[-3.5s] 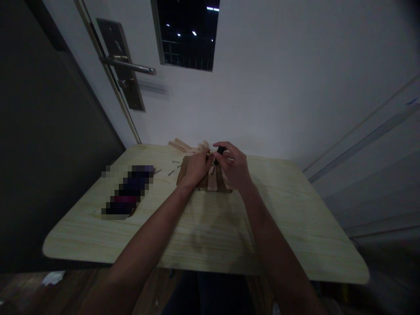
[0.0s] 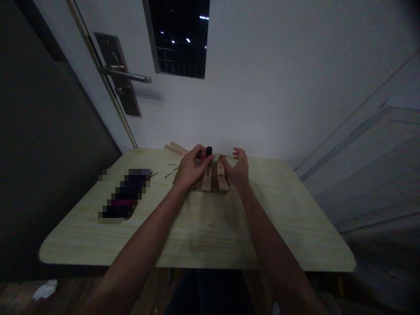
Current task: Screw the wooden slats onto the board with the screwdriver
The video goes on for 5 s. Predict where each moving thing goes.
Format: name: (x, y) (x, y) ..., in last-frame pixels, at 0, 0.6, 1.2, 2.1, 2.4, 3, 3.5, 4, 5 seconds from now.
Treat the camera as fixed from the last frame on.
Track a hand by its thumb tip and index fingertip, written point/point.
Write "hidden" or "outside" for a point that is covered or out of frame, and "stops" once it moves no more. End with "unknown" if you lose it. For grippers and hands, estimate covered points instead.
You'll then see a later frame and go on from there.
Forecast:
left hand: (212, 157)/(206, 157) (212, 158)/(214, 143) (214, 159)/(215, 149) (219, 162)/(216, 155) (216, 161)/(216, 151) (220, 163)/(218, 156) (213, 159)/(220, 153) (216, 161)/(215, 154) (216, 161)/(218, 151)
right hand: (222, 159)/(231, 150) (215, 166)/(217, 164) stops

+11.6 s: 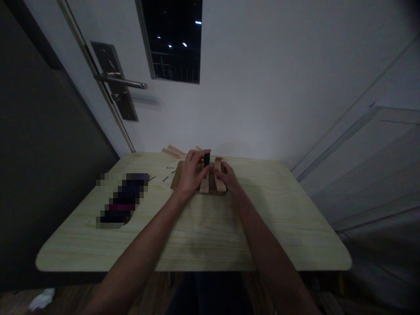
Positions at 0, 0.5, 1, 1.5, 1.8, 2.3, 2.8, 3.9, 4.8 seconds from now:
left hand: (211, 165)/(211, 152) (212, 166)/(211, 152) (208, 165)/(209, 149) (212, 165)/(210, 153) (212, 165)/(210, 153) (209, 165)/(206, 147) (208, 166)/(204, 145) (210, 165)/(209, 150) (213, 167)/(211, 154)

